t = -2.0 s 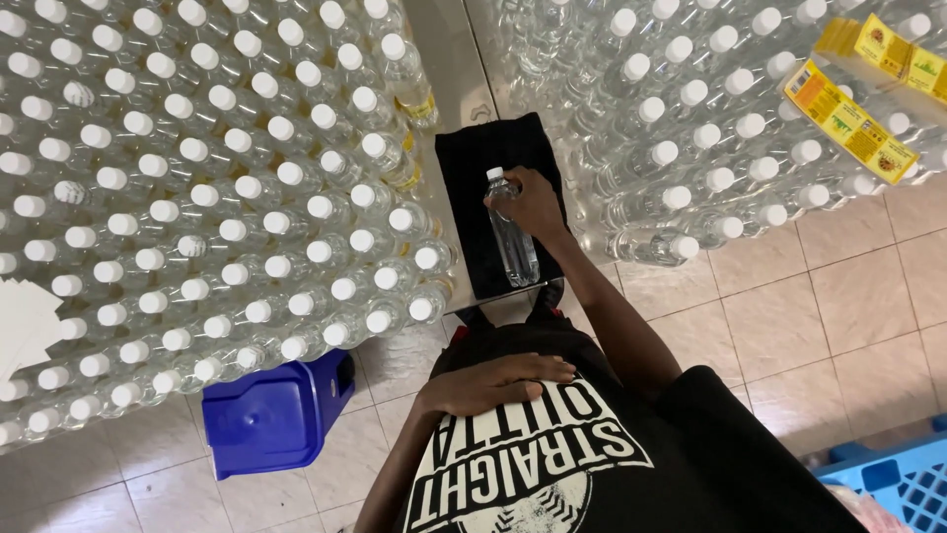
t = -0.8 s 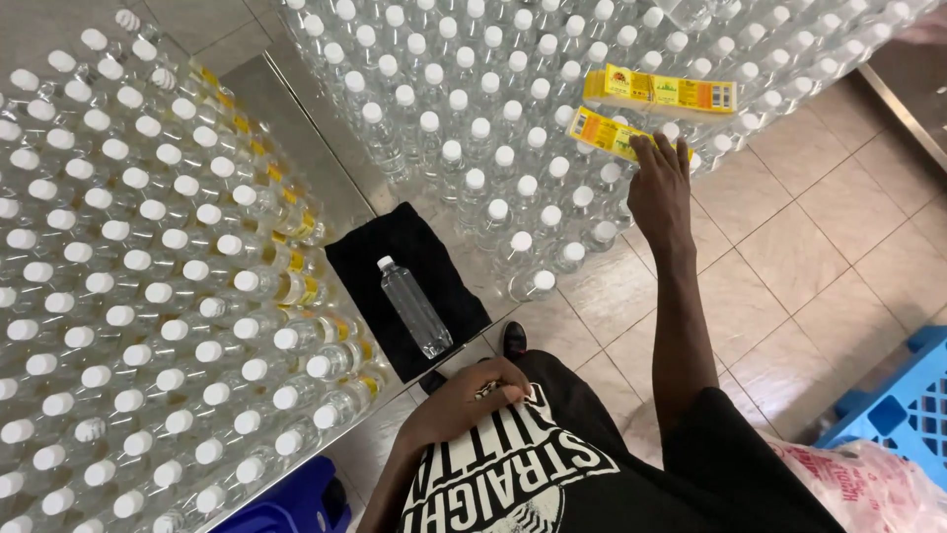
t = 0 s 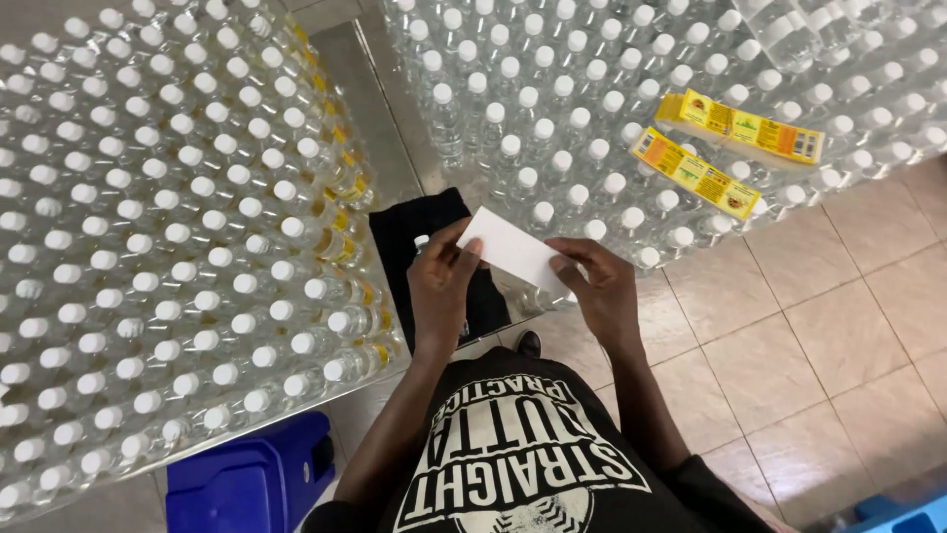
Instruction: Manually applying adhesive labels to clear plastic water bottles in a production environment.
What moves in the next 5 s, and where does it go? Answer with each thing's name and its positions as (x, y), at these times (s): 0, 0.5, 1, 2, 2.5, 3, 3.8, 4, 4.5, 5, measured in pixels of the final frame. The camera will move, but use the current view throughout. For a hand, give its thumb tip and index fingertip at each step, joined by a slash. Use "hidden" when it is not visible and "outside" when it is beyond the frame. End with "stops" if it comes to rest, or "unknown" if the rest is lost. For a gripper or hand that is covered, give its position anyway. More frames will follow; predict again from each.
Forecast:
yellow adhesive label: (515, 252) (501, 272) (504, 269) (501, 263) (446, 298) (444, 245) (397, 249) (370, 301) (435, 284) (450, 309)
left hand: (480, 246)/(473, 221) (479, 266)/(473, 251) (463, 264)/(458, 252) (454, 286)/(471, 264) (413, 287)/(442, 282) (34, 398)/(50, 369) (146, 388)/(152, 376) (336, 334)/(370, 302) (416, 289)/(423, 284) (434, 312)/(434, 315)
right hand: (553, 261)/(554, 242) (481, 276)/(490, 244) (523, 256)/(525, 254) (527, 258)/(517, 258) (458, 296)/(453, 286) (504, 248)/(504, 235) (455, 284)/(442, 292) (433, 342)/(416, 355) (507, 304)/(510, 270) (466, 302)/(472, 303)

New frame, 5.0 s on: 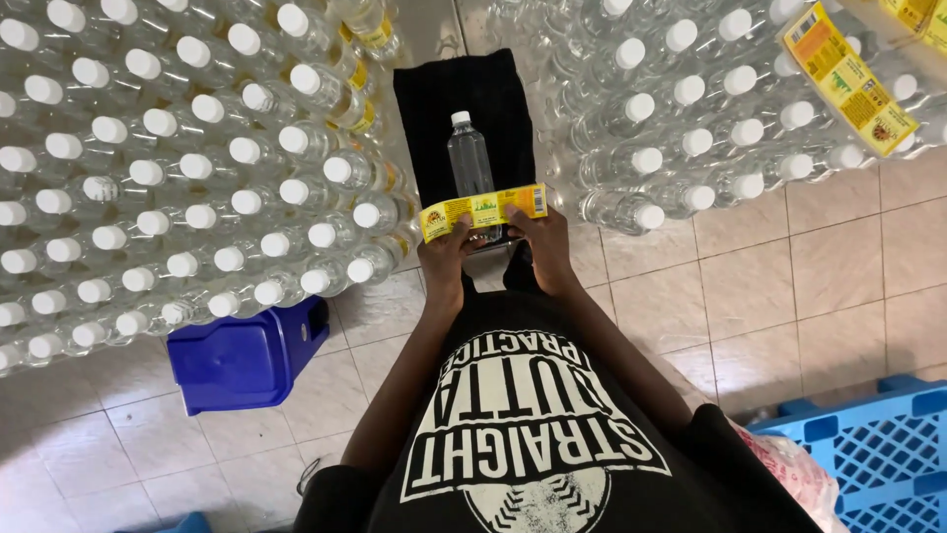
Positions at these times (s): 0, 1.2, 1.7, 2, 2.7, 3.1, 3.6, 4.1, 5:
clear water bottle with white cap: (472, 175) (472, 175) (472, 175) (472, 175) (472, 175) (486, 162) (473, 190) (481, 201) (556, 211)
yellow adhesive label: (484, 210) (483, 211) (484, 213) (484, 213) (479, 208) (487, 203) (531, 225) (552, 187) (571, 167)
left hand: (467, 214)/(463, 214) (470, 209)/(466, 219) (471, 213)/(466, 221) (471, 214)/(467, 223) (470, 214)/(463, 220) (473, 218)/(460, 209) (499, 182)/(444, 119) (521, 197)/(447, 152) (616, 249)/(586, 165)
right hand: (504, 205)/(508, 206) (498, 208)/(506, 208) (498, 210)/(506, 209) (498, 210)/(506, 210) (489, 211)/(507, 201) (506, 216)/(527, 178) (527, 261)/(568, 163) (517, 273)/(546, 210) (534, 260)/(586, 182)

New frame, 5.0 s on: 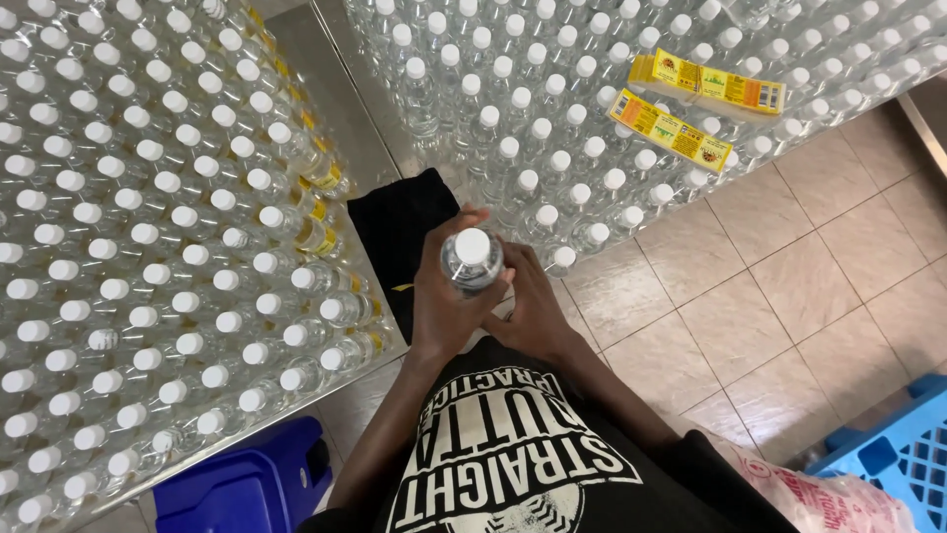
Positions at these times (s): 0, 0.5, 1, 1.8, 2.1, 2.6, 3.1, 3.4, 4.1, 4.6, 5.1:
clear water bottle with white cap: (472, 262) (558, 231) (500, 337) (453, 268) (362, 181) (330, 180) (326, 187) stops
yellow adhesive label: (480, 231) (486, 221) (474, 265) (422, 268) (355, 195) (333, 197) (345, 203) stops
black cloth: (408, 244) (408, 244) (408, 244) (408, 244) (408, 244) (408, 244) (424, 263) (434, 242) (444, 237) stops
left hand: (514, 271)/(469, 217) (512, 280)/(495, 251) (490, 287)/(470, 268) (457, 314)/(405, 270) (477, 307)/(443, 277) (492, 313)/(452, 277) (477, 307)/(439, 283) (476, 286)/(441, 263) (483, 310)/(464, 278) (481, 304)/(464, 270) (464, 327)/(454, 302)
right hand: (471, 309)/(492, 238) (527, 254)/(566, 213) (488, 358)/(503, 317) (441, 296)/(463, 235) (360, 204)/(376, 153) (337, 204)/(336, 155) (402, 247)/(397, 217) (413, 220)/(407, 191) (535, 263)/(556, 237) (443, 197)/(462, 159) (416, 131)/(432, 95)

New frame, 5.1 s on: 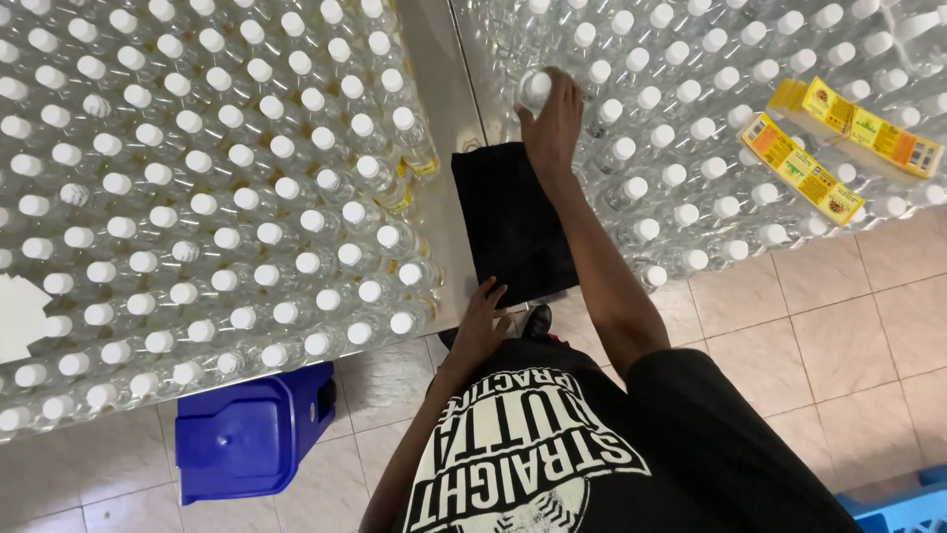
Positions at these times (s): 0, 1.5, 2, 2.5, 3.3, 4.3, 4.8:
clear water bottle with white cap: (534, 98) (521, 236) stops
yellow adhesive label: hidden (808, 168) (808, 168) (799, 167) (704, 211) (602, 259) (571, 236)
right hand: (517, 107)/(546, 73) (554, 260)/(569, 225) (783, 199)/(801, 184) (780, 190)/(781, 166) (733, 224)/(738, 210) (591, 267)/(602, 246) (631, 276)/(623, 268)

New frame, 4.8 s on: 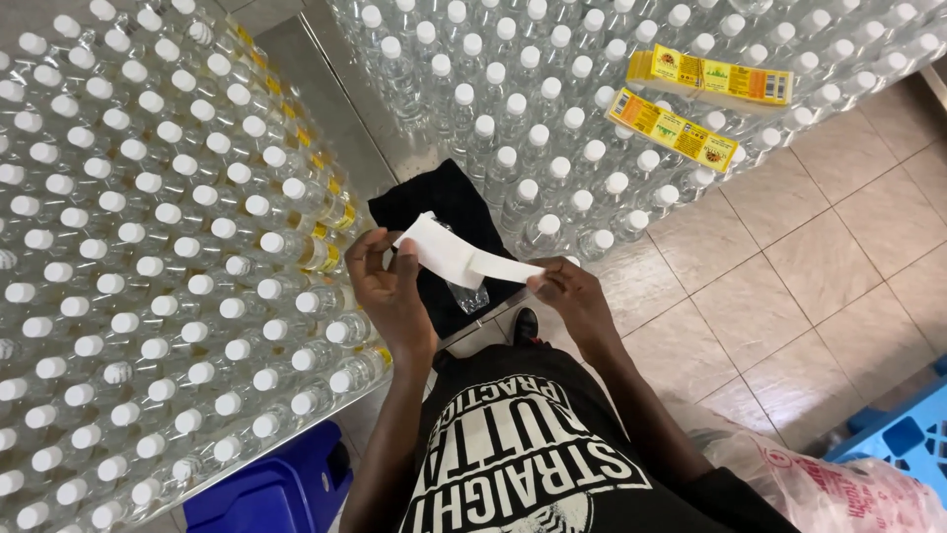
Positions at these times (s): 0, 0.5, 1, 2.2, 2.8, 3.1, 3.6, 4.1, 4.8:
yellow adhesive label: (462, 255) (500, 276) (504, 255) (433, 244) (412, 302) (442, 276) (454, 270) (464, 281) (465, 283)
white label backing strip: (506, 268) (510, 322) hidden hidden hidden hidden hidden hidden hidden
left hand: (409, 247)/(384, 236) (483, 266)/(468, 236) (477, 292)/(480, 253) outside (397, 301)/(413, 278) (428, 284)/(427, 271) (441, 285)/(441, 288) (448, 285)/(448, 293) (449, 288)/(449, 294)
right hand: (533, 275)/(529, 268) (524, 264)/(525, 260) (477, 286)/(474, 276) (486, 249)/(483, 238) (470, 332)/(452, 335) (519, 284)/(511, 256) (477, 273)/(482, 268) (479, 274)/(487, 272) (483, 277)/(490, 277)

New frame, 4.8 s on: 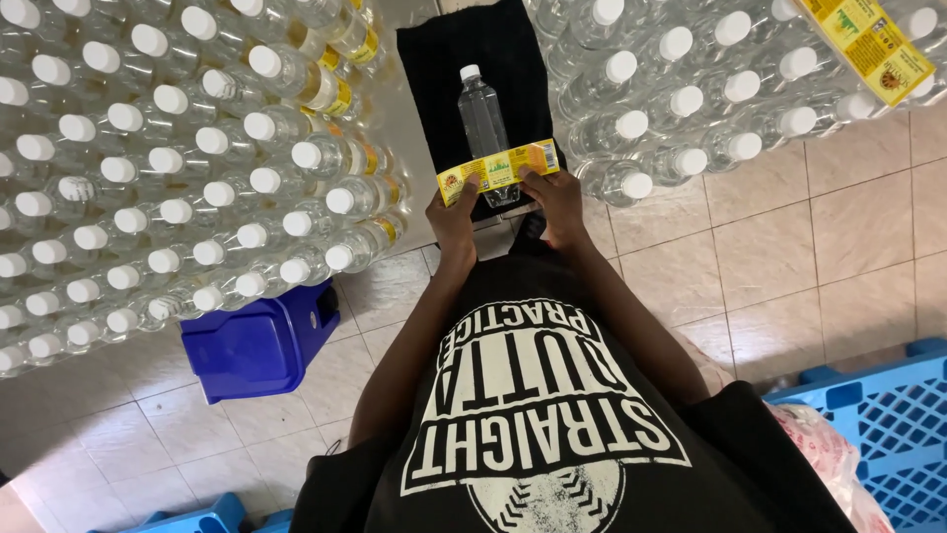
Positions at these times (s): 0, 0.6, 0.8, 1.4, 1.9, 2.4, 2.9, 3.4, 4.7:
clear water bottle with white cap: (485, 133) (485, 133) (485, 133) (488, 126) (456, 133) (469, 157) (522, 174) (613, 184) (371, 84)
yellow adhesive label: (497, 170) (499, 174) (499, 174) (509, 171) (520, 147) (528, 200) (454, 178) (531, 146) (347, 105)
left hand: (478, 172)/(474, 179) (481, 176)/(477, 182) (484, 175)/(480, 183) (443, 173)/(442, 160) (455, 98)/(412, 78) (494, 145)/(454, 106) (579, 209)/(541, 119) (560, 202)/(529, 138) (480, 279)/(475, 236)
right hand: (519, 169)/(526, 168) (519, 171)/(527, 169) (516, 173)/(525, 171) (508, 190)/(536, 156) (514, 195)/(565, 139) (489, 214)/(506, 136) (515, 202)/(546, 138) (514, 202)/(617, 139) (362, 119)/(373, 58)

